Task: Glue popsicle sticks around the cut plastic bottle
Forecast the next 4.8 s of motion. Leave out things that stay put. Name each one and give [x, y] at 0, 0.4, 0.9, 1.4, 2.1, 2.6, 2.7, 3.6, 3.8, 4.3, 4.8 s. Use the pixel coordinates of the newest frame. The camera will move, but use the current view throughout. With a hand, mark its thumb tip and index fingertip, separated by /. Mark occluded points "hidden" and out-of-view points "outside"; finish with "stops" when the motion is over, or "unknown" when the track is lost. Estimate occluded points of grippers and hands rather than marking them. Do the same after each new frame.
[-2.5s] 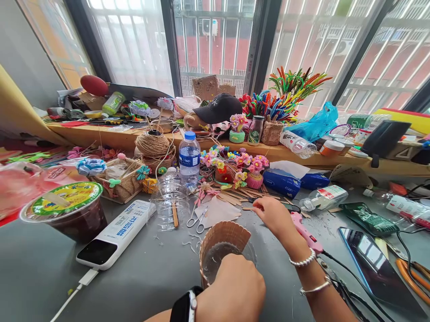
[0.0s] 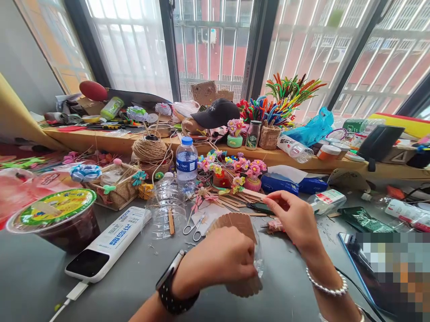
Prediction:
cut plastic bottle covered with popsicle sticks: [239, 258] [247, 246] [249, 244] [249, 246] [250, 249] [250, 246] [250, 247] [252, 253] [252, 256] stops
wooden popsicle stick: [255, 194] [267, 195] [251, 216] [251, 227] [254, 240] [257, 240] [257, 240] [261, 246] [261, 249] stops
left hand: [254, 270]/[247, 270] [258, 237]/[252, 239] [260, 228]/[256, 229] [260, 230]/[247, 238] [260, 238]/[240, 237] [258, 227]/[240, 229] [257, 227]/[241, 230] [256, 241]/[241, 244] [258, 250]/[241, 246] [257, 253]/[242, 245] [258, 254]/[243, 243]
right hand: [265, 198]/[266, 202] [282, 200]/[288, 203] [265, 225]/[270, 227] [259, 244]/[271, 243] [254, 246]/[258, 239] [255, 245]/[262, 238] [256, 246]/[263, 240] [259, 257]/[266, 249] [259, 263]/[266, 251] [260, 265]/[266, 252] [261, 268]/[267, 252]

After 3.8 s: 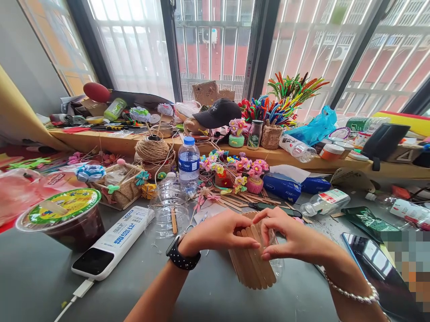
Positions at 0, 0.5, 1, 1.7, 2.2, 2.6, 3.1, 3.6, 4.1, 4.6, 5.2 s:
cut plastic bottle covered with popsicle sticks: [255, 255] [255, 257] [256, 256] [255, 253] [255, 249] [253, 231] [259, 189] [253, 190] [257, 192] [256, 191] [259, 196]
wooden popsicle stick: [264, 248] [263, 250] [264, 249] [264, 247] [263, 242] [263, 229] [267, 194] [261, 194] [263, 196] stops
left hand: [261, 249]/[244, 244] [260, 251]/[245, 244] [261, 253]/[246, 242] [259, 239]/[246, 240] [263, 233]/[246, 236] [256, 208]/[249, 193] [260, 210]/[234, 186] [256, 211]/[236, 185] [259, 213]/[239, 188] [256, 211]/[237, 187] [249, 208]/[242, 186]
right hand: [262, 261]/[269, 250] [263, 264]/[269, 251] [265, 267]/[270, 251] [263, 260]/[271, 248] [261, 248]/[269, 241] [259, 229]/[269, 228] [270, 196]/[274, 199] [263, 197]/[267, 201] [264, 201]/[279, 172] [264, 199]/[273, 177] [262, 200]/[276, 178]

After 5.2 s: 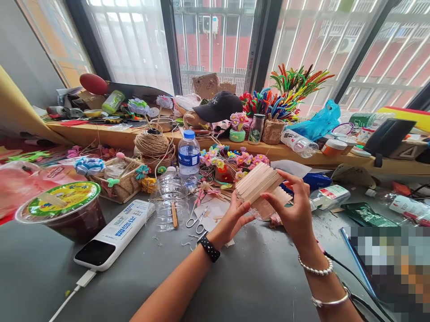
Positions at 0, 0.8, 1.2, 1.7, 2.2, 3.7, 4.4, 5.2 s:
cut plastic bottle covered with popsicle sticks: [260, 191] [257, 188] [256, 188] [257, 190] [256, 191] [264, 201] stops
wooden popsicle stick: [267, 191] [263, 188] [262, 188] [262, 189] [246, 183] [262, 207] [261, 200] [261, 193]
left hand: [250, 203]/[243, 181] [251, 203]/[244, 180] [249, 204]/[239, 179] [248, 203]/[245, 179] [235, 197]/[249, 188] [240, 208]/[250, 186] [241, 204]/[256, 196] [241, 197]/[257, 198]
right hand: [263, 195]/[278, 173] [260, 195]/[274, 170] [259, 195]/[274, 171] [260, 195]/[271, 173] [306, 183]/[300, 169] [278, 194]/[284, 195] [281, 194]/[283, 198] [276, 199]/[281, 198]

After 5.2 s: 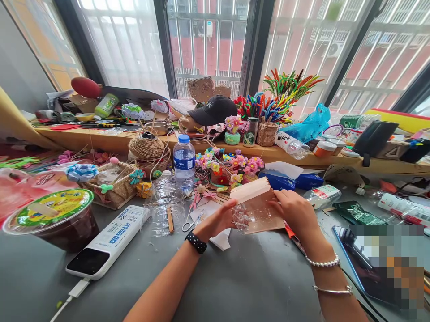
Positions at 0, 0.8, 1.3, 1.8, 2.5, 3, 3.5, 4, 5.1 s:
cut plastic bottle covered with popsicle sticks: [257, 206] [257, 213] [254, 210] [254, 211] [253, 202] [250, 195] [248, 195] [249, 194] [231, 218]
wooden popsicle stick: [255, 195] [259, 203] [255, 198] [256, 198] [258, 200] [257, 198] [256, 198] [257, 198] [238, 220]
left hand: [235, 200]/[251, 201] [239, 205]/[250, 203] [236, 201]/[248, 202] [236, 202]/[247, 201] [237, 203]/[241, 189] [245, 210]/[232, 181] [241, 209]/[233, 185] [248, 212]/[235, 186] [216, 220]/[214, 186]
right hand: [270, 200]/[274, 199] [276, 210]/[276, 212] [272, 209]/[273, 210] [271, 209]/[273, 213] [282, 191]/[276, 197] [259, 195]/[261, 201] [260, 194]/[261, 200] [262, 193]/[268, 177] [236, 213]/[232, 199]

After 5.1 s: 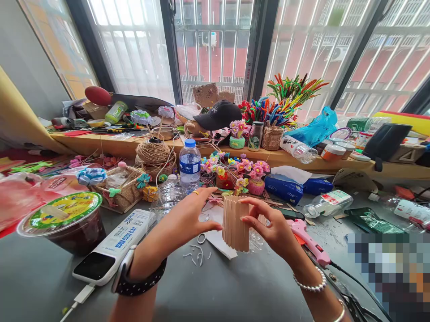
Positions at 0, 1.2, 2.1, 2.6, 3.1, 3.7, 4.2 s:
cut plastic bottle covered with popsicle sticks: [241, 224] [240, 266] stops
wooden popsicle stick: [247, 225] [262, 217] [228, 196] [239, 200] [249, 197] stops
pink hot glue gun: [302, 234] [302, 234] [296, 231] [294, 210] [299, 187] [295, 186] [294, 186]
left hand: [224, 226]/[221, 190] [262, 240]/[250, 232] [228, 202]/[235, 202] [231, 201]/[235, 196] [239, 199]/[240, 195] [242, 203]/[240, 198] [242, 202]/[241, 196]
right hand: [244, 218]/[240, 203] [279, 205]/[279, 204] [296, 239]/[300, 235] [297, 217]/[303, 221] [292, 197]/[304, 201] [288, 196]/[300, 198] [287, 196]/[297, 194]

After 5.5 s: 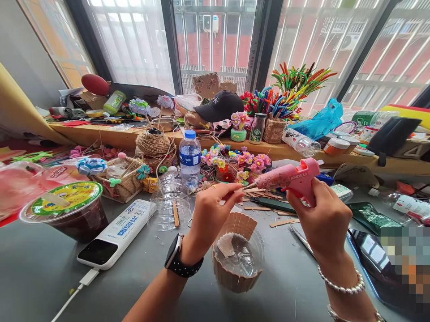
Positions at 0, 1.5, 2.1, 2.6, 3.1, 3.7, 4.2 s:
pink hot glue gun: [294, 177] [300, 176] [303, 175] [306, 174] stops
right hand: [290, 190]/[301, 182] [296, 187]/[307, 180] [300, 187]/[310, 177] [303, 187]/[312, 177] [304, 186]/[315, 176] [302, 187]/[315, 179] [298, 187]/[318, 180]

